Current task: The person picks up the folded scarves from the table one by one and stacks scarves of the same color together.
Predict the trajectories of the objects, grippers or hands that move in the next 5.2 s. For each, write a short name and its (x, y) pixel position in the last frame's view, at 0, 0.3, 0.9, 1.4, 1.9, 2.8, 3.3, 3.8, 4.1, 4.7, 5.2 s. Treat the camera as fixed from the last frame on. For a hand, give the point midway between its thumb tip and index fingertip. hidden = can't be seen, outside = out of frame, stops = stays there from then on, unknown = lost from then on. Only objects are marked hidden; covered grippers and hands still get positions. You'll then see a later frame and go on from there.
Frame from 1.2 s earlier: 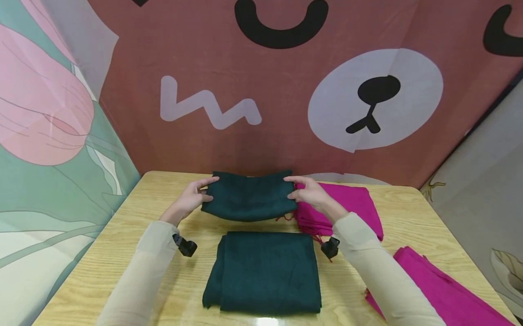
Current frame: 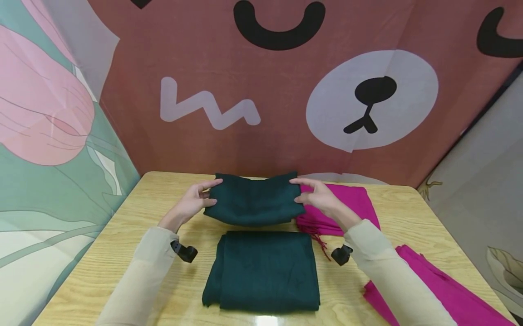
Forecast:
dark green folded scarf: (254, 201) (256, 202) (258, 205) (261, 211) (263, 216) (268, 228) (269, 237) (270, 251) (269, 256) (265, 262) (266, 265)
left hand: (222, 190) (222, 191) (224, 194) (226, 199) (226, 204) (228, 217) (228, 226) (230, 240) (229, 246) (223, 259) (223, 261)
right hand: (294, 190) (296, 191) (300, 193) (303, 198) (306, 204) (314, 217) (317, 228) (317, 244) (316, 253) (316, 267) (314, 266)

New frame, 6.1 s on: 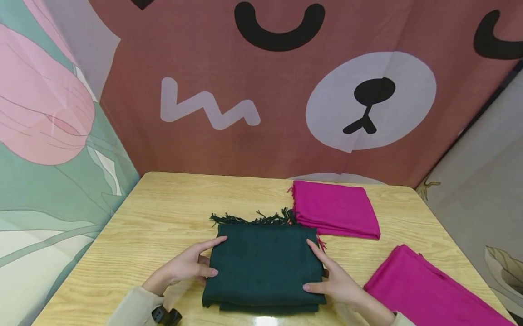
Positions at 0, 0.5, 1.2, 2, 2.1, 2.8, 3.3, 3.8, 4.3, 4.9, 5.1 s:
dark green folded scarf: (265, 264) (263, 262) (257, 254) (253, 250) (253, 249) (250, 244) (250, 243) (248, 239) (246, 233) (245, 230) (244, 228)
dark green folded scarf: (266, 310) (265, 309) (258, 302) (253, 298) (252, 297) (249, 290) (251, 290) (250, 281) (245, 275) (243, 269) (242, 269)
left hand: (226, 255) (223, 253) (219, 246) (216, 241) (216, 241) (214, 237) (214, 235) (212, 230) (210, 227) (208, 224) (209, 223)
right hand: (307, 262) (304, 260) (297, 252) (292, 246) (292, 245) (289, 240) (289, 238) (286, 234) (284, 230) unknown

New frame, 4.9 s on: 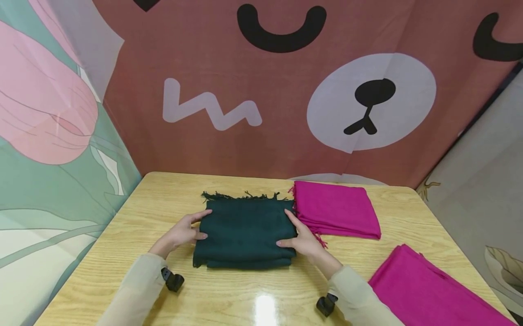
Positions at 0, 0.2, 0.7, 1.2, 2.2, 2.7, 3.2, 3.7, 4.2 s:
dark green folded scarf: (246, 229) (246, 228) (244, 224) (242, 220) (240, 211) (239, 208) (239, 205) (239, 202) (239, 199)
dark green folded scarf: (246, 266) (246, 265) (244, 259) (242, 253) (242, 238) (240, 235) (240, 229) (240, 225) (241, 221)
left hand: (210, 223) (210, 223) (209, 218) (209, 215) (208, 206) (207, 203) (207, 199) (207, 196) (206, 193)

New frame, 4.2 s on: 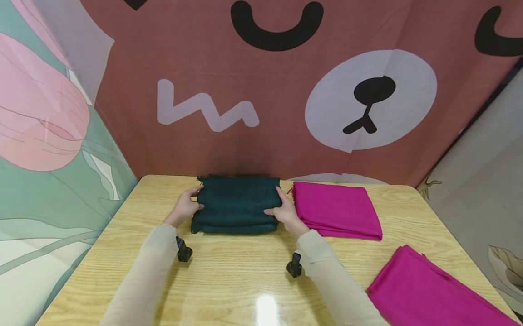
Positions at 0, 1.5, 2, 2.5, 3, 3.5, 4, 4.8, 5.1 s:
dark green folded scarf: (236, 231) (238, 240) (235, 246) stops
left hand: (204, 196) (204, 197) (206, 201) (217, 207) (232, 213) (240, 220) (254, 224) (275, 238) (281, 235)
right hand: (273, 198) (283, 197) (284, 202) (288, 211) (296, 219) (309, 229) (325, 233) (354, 251) (364, 254)

